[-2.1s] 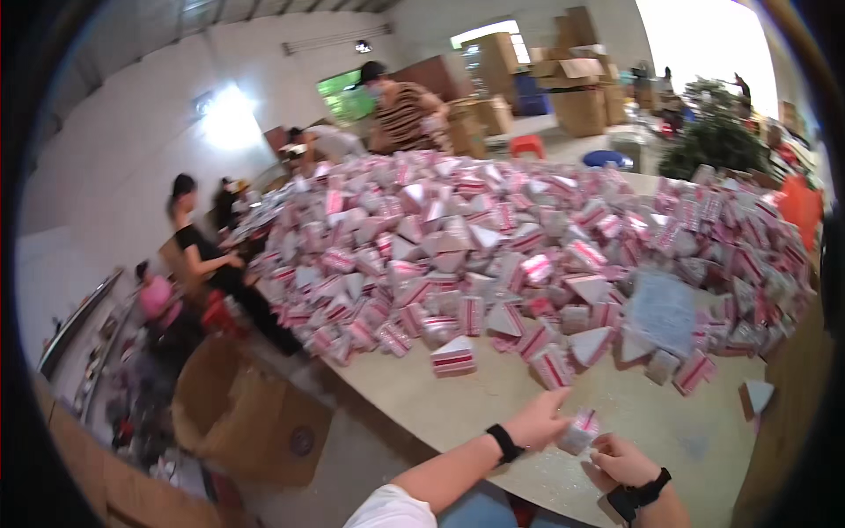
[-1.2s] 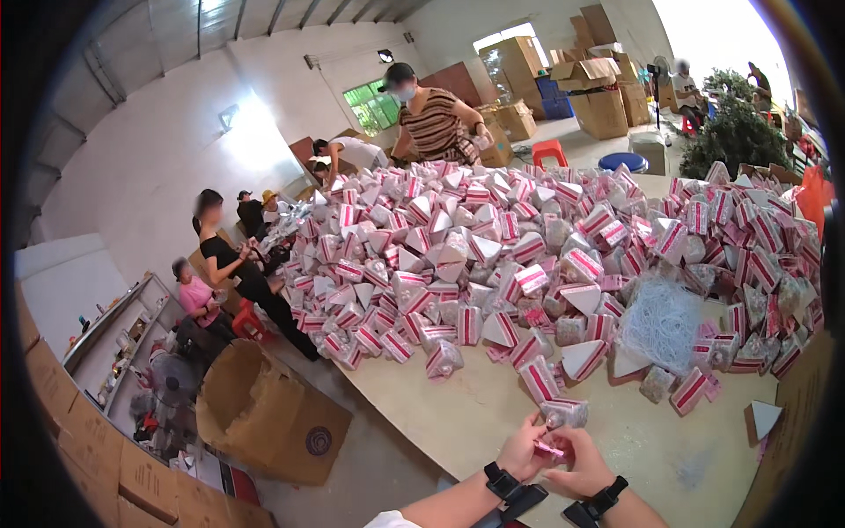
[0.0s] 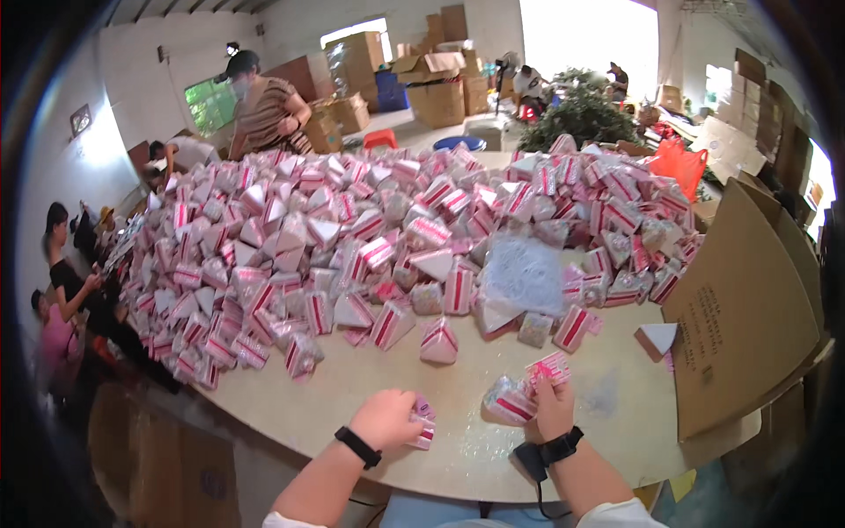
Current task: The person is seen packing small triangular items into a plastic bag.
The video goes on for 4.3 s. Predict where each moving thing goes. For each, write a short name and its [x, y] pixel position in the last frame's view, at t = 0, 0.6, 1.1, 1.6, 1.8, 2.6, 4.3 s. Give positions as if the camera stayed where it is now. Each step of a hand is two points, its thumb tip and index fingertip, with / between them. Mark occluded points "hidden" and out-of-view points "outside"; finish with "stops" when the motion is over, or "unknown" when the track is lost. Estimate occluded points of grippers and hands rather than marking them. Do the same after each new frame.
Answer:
bunch of bagged cake-slice toys with pink tags: [512, 400] [507, 414] [499, 415] [483, 435] [503, 439] [491, 436] [515, 421]
bagged pink-striped cake-slice toy: [420, 424] [438, 430] [402, 424] hidden hidden hidden hidden
bagged pink-striped cake-slice toy: [440, 343] [440, 343] [440, 343] [440, 343] [440, 343] [440, 343] [452, 357]
left hand: [421, 425]/[413, 410] [441, 438]/[455, 422] [444, 449]/[440, 444] [451, 407]/[446, 397] [486, 407]/[481, 401] [467, 424]/[458, 393] [458, 352]/[450, 330]
right hand: [539, 378]/[533, 376] [529, 382]/[523, 379] [518, 397]/[514, 389] [497, 444]/[490, 433] [504, 430]/[499, 417] [506, 415]/[503, 409] [519, 407]/[516, 395]

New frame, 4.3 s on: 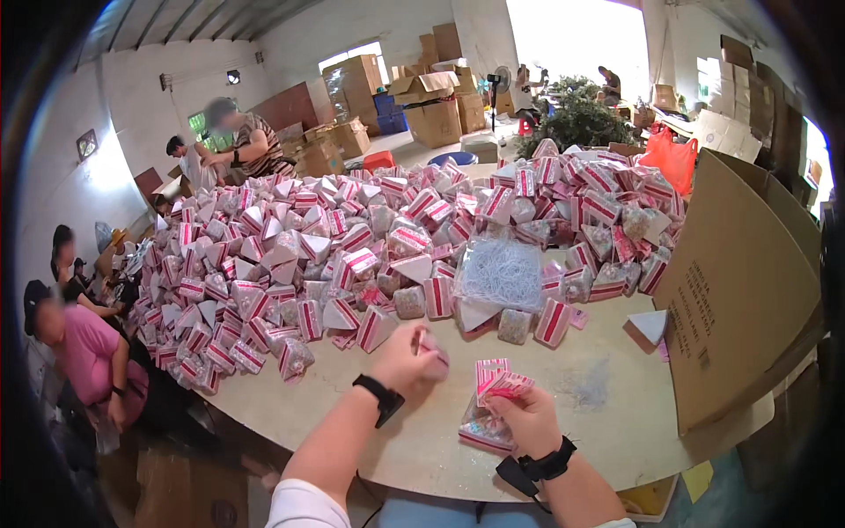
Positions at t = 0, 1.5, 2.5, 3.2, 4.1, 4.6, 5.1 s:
bunch of bagged cake-slice toys with pink tags: [487, 416] [497, 425] [491, 405] [480, 409] [477, 402] [478, 409] [470, 412]
bagged pink-striped cake-slice toy: [430, 356] [436, 444] hidden hidden hidden hidden hidden
left hand: [436, 352]/[428, 331] [421, 402]/[421, 392] [460, 350]/[486, 344] [492, 402]/[498, 386] [477, 393]/[490, 363] [432, 379]/[484, 379] [470, 396]/[483, 409]
right hand: [491, 401]/[488, 390] [501, 406]/[502, 381] [503, 393]/[505, 378] [498, 399]/[505, 390] [474, 427]/[485, 403] [470, 429]/[489, 391] [470, 434]/[478, 402]

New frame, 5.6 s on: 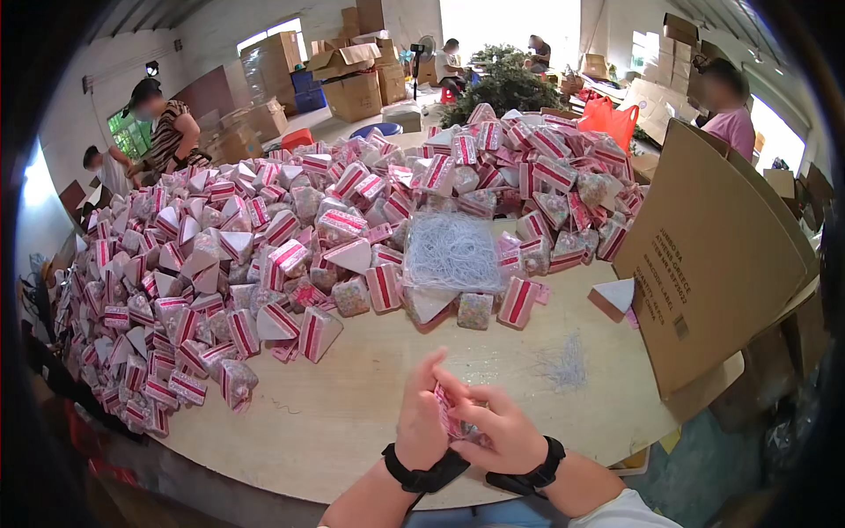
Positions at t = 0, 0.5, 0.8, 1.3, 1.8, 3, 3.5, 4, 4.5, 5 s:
bunch of bagged cake-slice toys with pink tags: [459, 422] [465, 441] [468, 441] [468, 422] [416, 365] [388, 358] [387, 358] [393, 363] [414, 363] [439, 411]
bagged pink-striped cake-slice toy: [475, 310] [475, 310] [475, 310] [475, 310] [476, 311] [453, 391] [439, 401] [440, 443] [491, 360] [480, 365]
left hand: [424, 398]/[438, 347] [459, 412]/[469, 350] [463, 414]/[466, 351] [493, 435]/[508, 407] [385, 336]/[398, 337] [332, 338]/[346, 335] [338, 338]/[350, 335] [340, 340]/[353, 336] [403, 376]/[435, 353] [399, 382]/[445, 361]
right hand: [458, 441]/[455, 412] [482, 423]/[475, 409] [476, 426]/[475, 412] [504, 412]/[507, 402] [468, 334]/[469, 306] [470, 346]/[477, 340] [445, 367]/[452, 350] [449, 375]/[454, 369] [418, 382]/[419, 368] [439, 369]/[429, 341]

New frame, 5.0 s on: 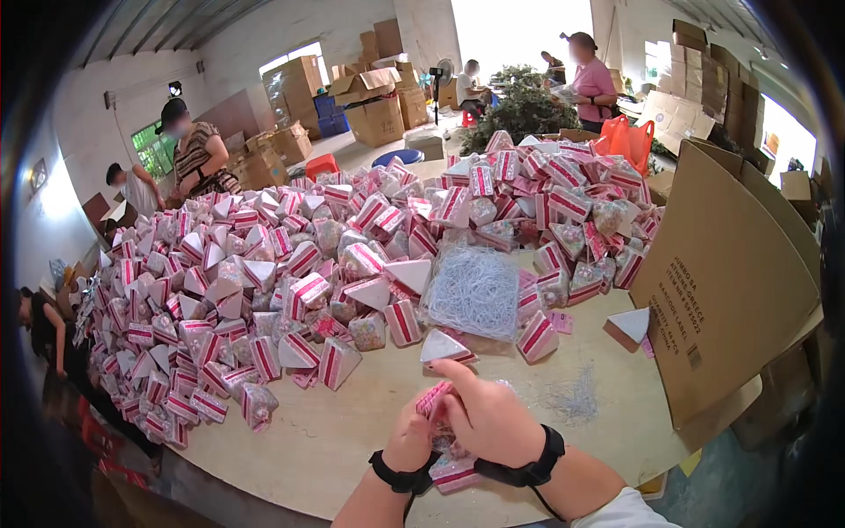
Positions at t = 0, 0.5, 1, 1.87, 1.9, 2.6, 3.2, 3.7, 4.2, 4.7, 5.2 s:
bunch of bagged cake-slice toys with pink tags: [446, 442] [458, 464] [464, 462] [463, 455] [462, 456] [463, 456] [458, 450] [453, 475] [448, 472] [457, 471] [455, 473]
bagged pink-striped cake-slice toy: [488, 401] [479, 405] [470, 408] [506, 405] [500, 413] [504, 396] hidden hidden hidden hidden hidden
left hand: [409, 415]/[457, 394] [432, 427]/[464, 410] [455, 424]/[465, 427] [446, 407]/[459, 407] [444, 406]/[460, 404] [455, 418]/[450, 408] [434, 404]/[430, 400] [392, 414]/[431, 400] [361, 411]/[430, 397] [453, 431]/[447, 394] [458, 421]/[455, 402]
right hand: [448, 404]/[439, 377] [451, 413]/[448, 397] [461, 413]/[460, 390] [532, 413]/[516, 367] [526, 425]/[507, 379] [522, 410]/[506, 367] [474, 424]/[484, 416] [432, 432]/[439, 424] [434, 406]/[446, 410] [449, 406]/[458, 402] [443, 429]/[436, 387]

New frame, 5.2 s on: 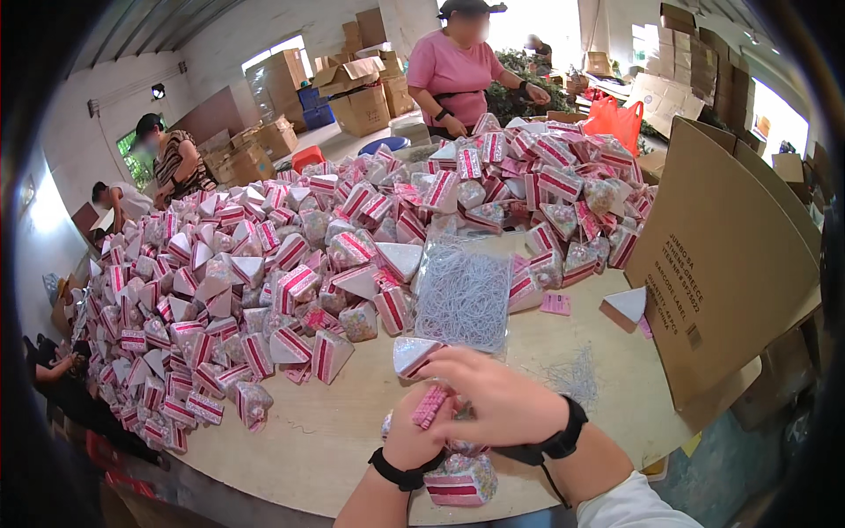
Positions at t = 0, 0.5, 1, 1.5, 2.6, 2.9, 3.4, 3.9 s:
bunch of bagged cake-slice toys with pink tags: [456, 465] [456, 467] [447, 464] [446, 463] [444, 461] [447, 442] [454, 446] [454, 442]
clear plastic bag of white ties: [462, 296] [462, 296] [462, 296] [462, 296] [462, 296] [462, 296] [460, 295] [501, 247]
left hand: [456, 410]/[452, 391] [467, 422]/[464, 393] [446, 404]/[453, 382] [442, 403]/[447, 380] [452, 404]/[449, 385] [440, 393]/[437, 379] [452, 397]/[448, 383] [455, 403]/[455, 392]
right hand: [440, 420]/[431, 376] [424, 426]/[417, 403] [446, 406]/[428, 394] [442, 409]/[429, 398] [445, 411]/[448, 405] [487, 346]/[498, 337] [500, 324]/[501, 330] [546, 260]/[545, 260]

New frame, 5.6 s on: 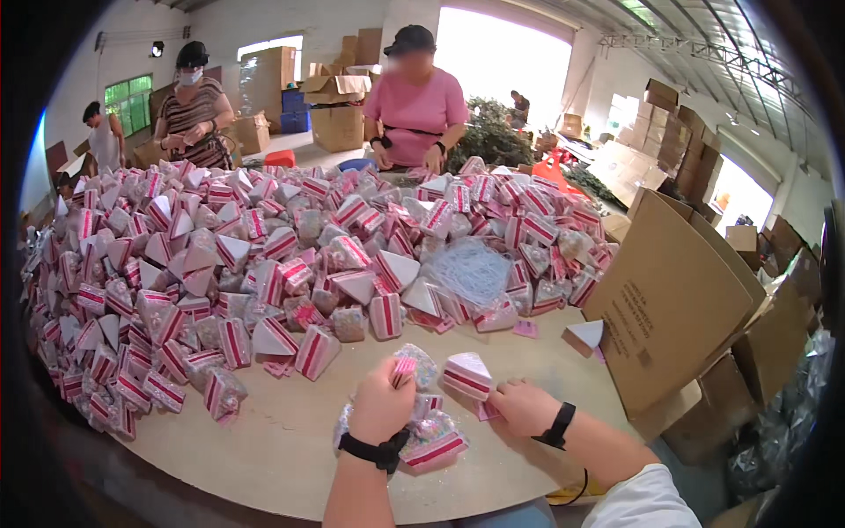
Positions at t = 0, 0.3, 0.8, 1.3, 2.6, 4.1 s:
bunch of bagged cake-slice toys with pink tags: [422, 425] [431, 425] [456, 460] [453, 465] [457, 460] [498, 484]
bagged pink-striped cake-slice toy: [467, 376] [494, 392] [523, 479] [508, 470] [517, 461] hidden
left hand: [410, 377]/[406, 369] [419, 372]/[414, 363] [424, 381]/[461, 382] [476, 427]/[479, 405] [455, 391]/[476, 395] [512, 462]/[521, 453]
right hand: [499, 416]/[495, 405] [530, 410]/[519, 404] [455, 404]/[447, 391] [466, 409]/[466, 392] [480, 404]/[476, 388] [512, 448]/[511, 429]

